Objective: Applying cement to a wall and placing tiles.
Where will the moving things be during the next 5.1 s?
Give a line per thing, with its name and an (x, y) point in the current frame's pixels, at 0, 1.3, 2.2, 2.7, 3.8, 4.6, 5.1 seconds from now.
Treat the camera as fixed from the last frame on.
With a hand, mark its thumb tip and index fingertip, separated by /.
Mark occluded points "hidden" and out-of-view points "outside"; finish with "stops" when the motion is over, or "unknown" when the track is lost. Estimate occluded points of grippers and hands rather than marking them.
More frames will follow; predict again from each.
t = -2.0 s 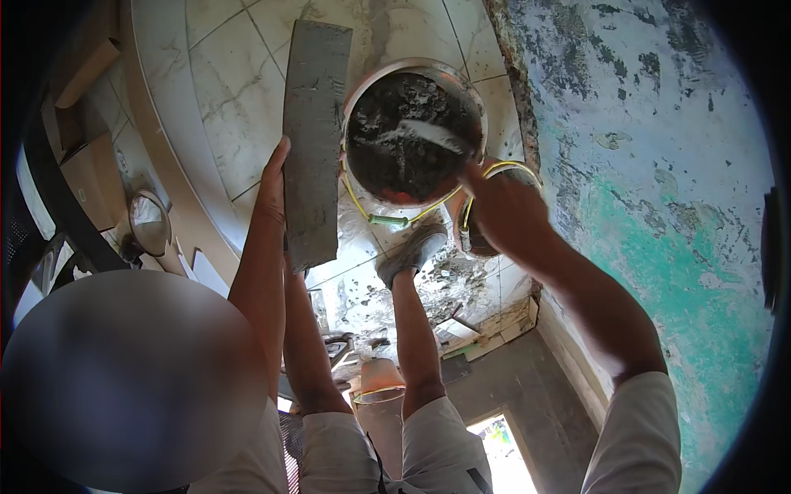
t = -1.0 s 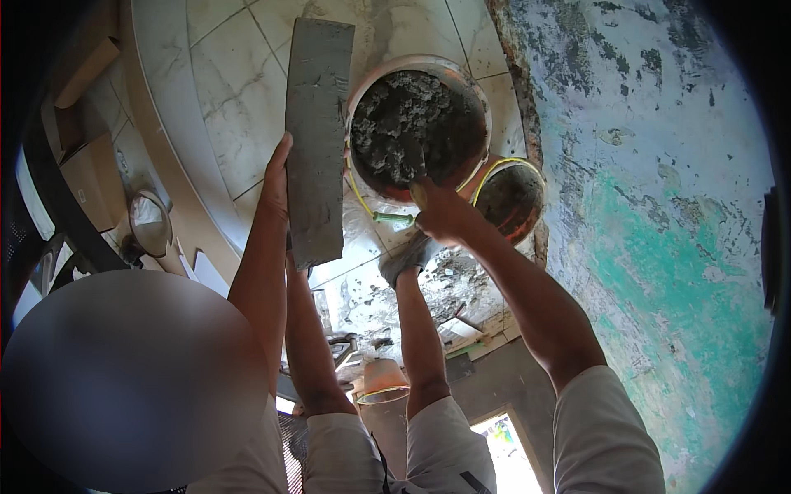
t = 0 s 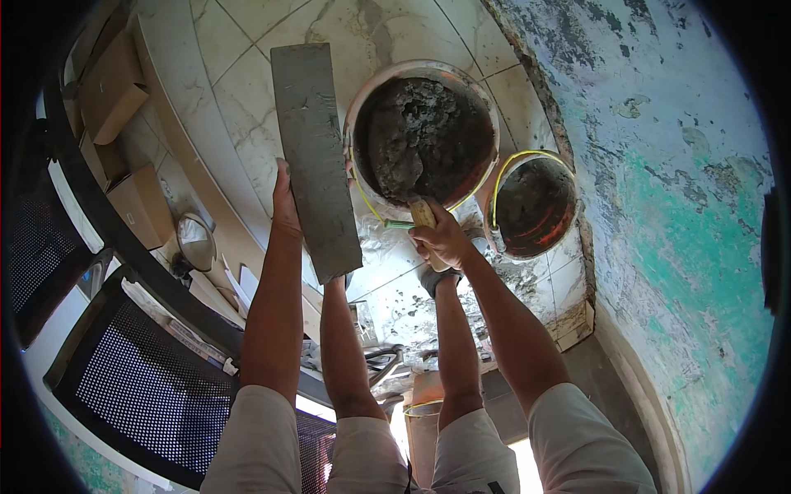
long rectangular tile: (315, 163) (411, 152) (389, 181) (393, 163) (383, 146) (389, 183) (334, 200)
pointed trowel with wooden handle: (403, 175) (486, 242) (469, 190) (442, 254) (484, 238) (481, 121) (447, 117)
left hand: (278, 156)/(329, 141) (373, 132)/(429, 120) (345, 174)/(385, 164) (350, 153)/(385, 141) (336, 133)/(378, 117) (350, 170)/(383, 160) (296, 197)/(346, 185)
right hand: (409, 234)/(408, 203) (445, 338)/(468, 306) (516, 240)/(516, 250) (481, 305)/(491, 306) (526, 312)/(526, 320) (505, 172)/(512, 166) (475, 155)/(477, 148)

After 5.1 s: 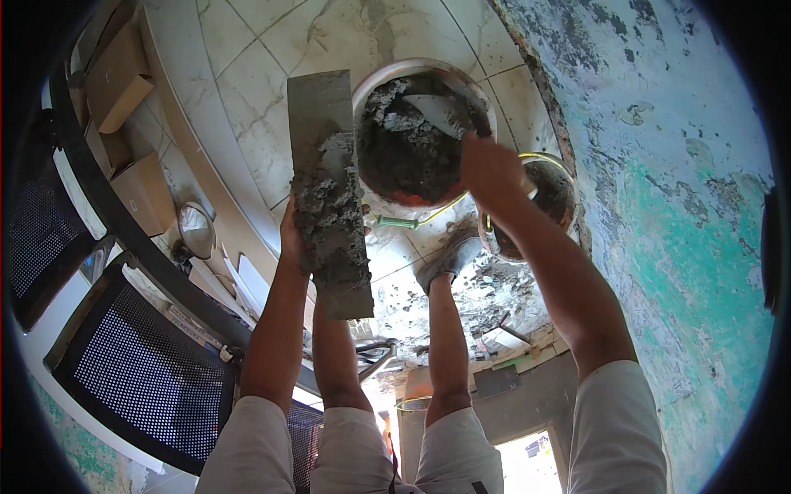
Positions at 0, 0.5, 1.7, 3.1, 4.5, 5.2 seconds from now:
long rectangular tile: (329, 195) (310, 199) (310, 198) (388, 198) (390, 213) (391, 227)
pointed trowel with wooden handle: (445, 116) (471, 101) (411, 168) (502, 208) (474, 188) (470, 161)
left hand: (291, 191)/(341, 180) (275, 196)/(323, 183) (274, 193)/(322, 178) (350, 195)/(385, 190) (352, 215)/(391, 214) (348, 218)/(396, 215)
right hand: (471, 154)/(474, 148) (493, 143)/(500, 135) (428, 209)/(440, 201) (437, 283)/(466, 255) (506, 239)/(522, 251) (521, 202)/(527, 222)

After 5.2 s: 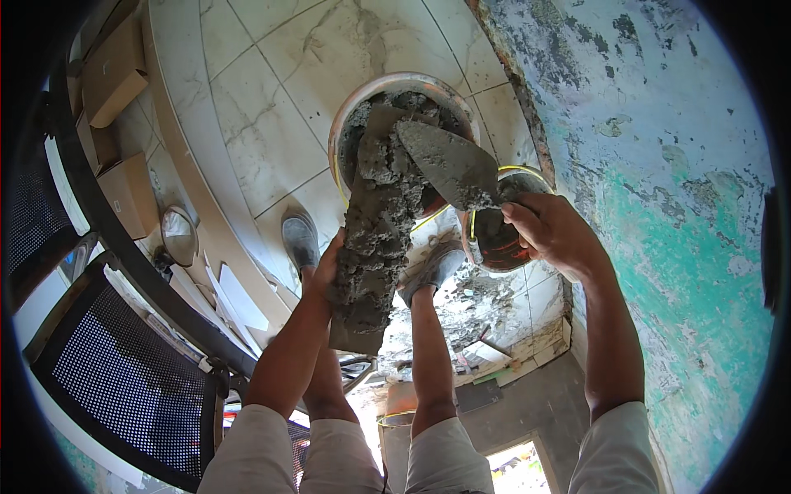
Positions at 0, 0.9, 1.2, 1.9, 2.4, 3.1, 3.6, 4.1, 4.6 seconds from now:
long rectangular tile: (378, 235) (377, 221) (378, 232) (379, 233) (383, 231) (383, 212) (376, 159) (383, 154) (384, 152)
pointed trowel with wooden handle: (459, 169) (447, 179) (451, 137) (460, 132) (435, 134) (435, 197) (434, 270) (467, 118) (434, 210)
left hand: (337, 225)/(383, 223) (332, 215)/(382, 217) (336, 225)/(380, 226) (336, 229)/(376, 226) (344, 224)/(378, 226) (339, 199)/(375, 191) (329, 133)/(396, 121) (324, 134)/(403, 125) (339, 140)/(381, 131)
right hand: (508, 207)/(513, 228) (512, 216)/(527, 218) (516, 155)/(536, 159) (518, 143)/(542, 151) (494, 137)/(523, 149) (482, 228)/(484, 253) (483, 293)/(494, 312) (530, 159)/(533, 203) (470, 248)/(491, 273)

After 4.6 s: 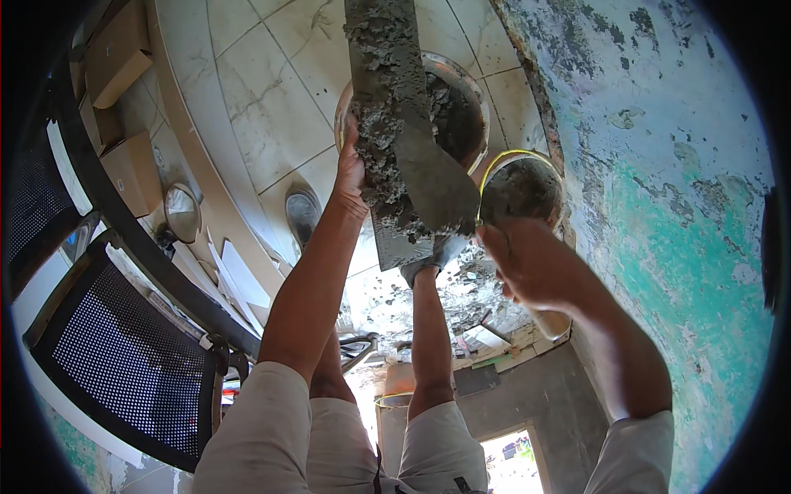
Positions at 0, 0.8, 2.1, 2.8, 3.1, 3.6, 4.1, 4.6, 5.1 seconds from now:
long rectangular tile: (392, 130) (398, 135) (414, 186) (397, 199) (390, 170) (402, 148) (398, 151) (383, 145) (383, 165)
pointed trowel with wooden handle: (440, 189) (446, 249) (436, 133) (445, 145) (431, 210) (443, 259) (443, 270) (468, 288) (478, 224)
left hand: (346, 116)/(388, 108) (352, 111)/(394, 98) (367, 172)/(414, 172) (359, 191)/(403, 189) (349, 157)/(392, 150) (359, 130)/(396, 118) (350, 116)/(387, 103) (327, 117)/(365, 94) (337, 142)/(385, 124)
right hand: (476, 230)/(496, 256) (474, 299)/(481, 314) (490, 163)/(514, 171) (489, 169)/(500, 206) (464, 240)/(481, 272) (471, 303)/(477, 321) (466, 323)/(472, 336) (482, 337)/(481, 342) (509, 277)/(516, 276)

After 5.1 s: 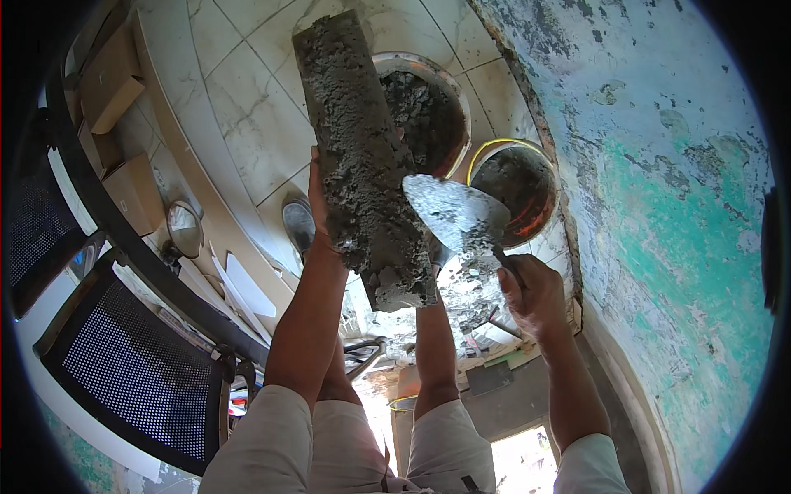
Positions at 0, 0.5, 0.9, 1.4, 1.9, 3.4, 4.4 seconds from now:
long rectangular tile: (362, 165) (357, 169) (356, 174) (364, 190) (363, 210) (319, 111) (276, 141)
pointed trowel with wooden handle: (463, 216) (440, 191) (438, 253) (429, 135) (409, 132) (516, 200) (418, 205)
left hand: (316, 148)/(361, 126) (309, 161)/(346, 141) (307, 161)/(344, 142) (312, 187)/(360, 174) (319, 202)/(385, 199) (293, 148)/(313, 80) (271, 181)/(250, 127)
right hand: (499, 267)/(508, 266) (477, 242)/(484, 242) (479, 265)/(489, 265) (471, 173)/(482, 181) (464, 164)/(470, 170) (469, 290)/(479, 290) (411, 266)/(421, 269)

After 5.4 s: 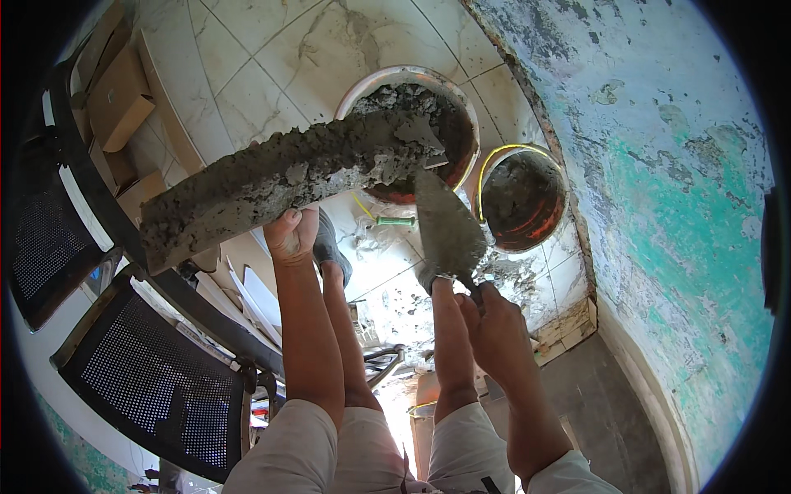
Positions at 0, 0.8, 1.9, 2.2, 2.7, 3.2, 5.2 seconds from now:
long rectangular tile: (290, 177) (308, 171) (291, 171) (290, 168) (293, 153) (320, 149) (304, 362)
pointed trowel with wooden handle: (450, 235) (419, 204) (500, 207) (521, 181) (522, 198) (432, 199) (448, 204)
left hand: (295, 212)/(257, 151) (291, 218)/(257, 153) (284, 221)/(251, 142) (296, 216)/(259, 134) (308, 191)/(274, 121) (319, 196)/(291, 126) (232, 389)/(289, 252)
right hand: (460, 298)/(473, 303) (430, 288)/(446, 277) (519, 297)/(528, 282) (562, 260)/(576, 229) (582, 262)/(589, 231) (442, 276)/(435, 286) (455, 263)/(454, 256)

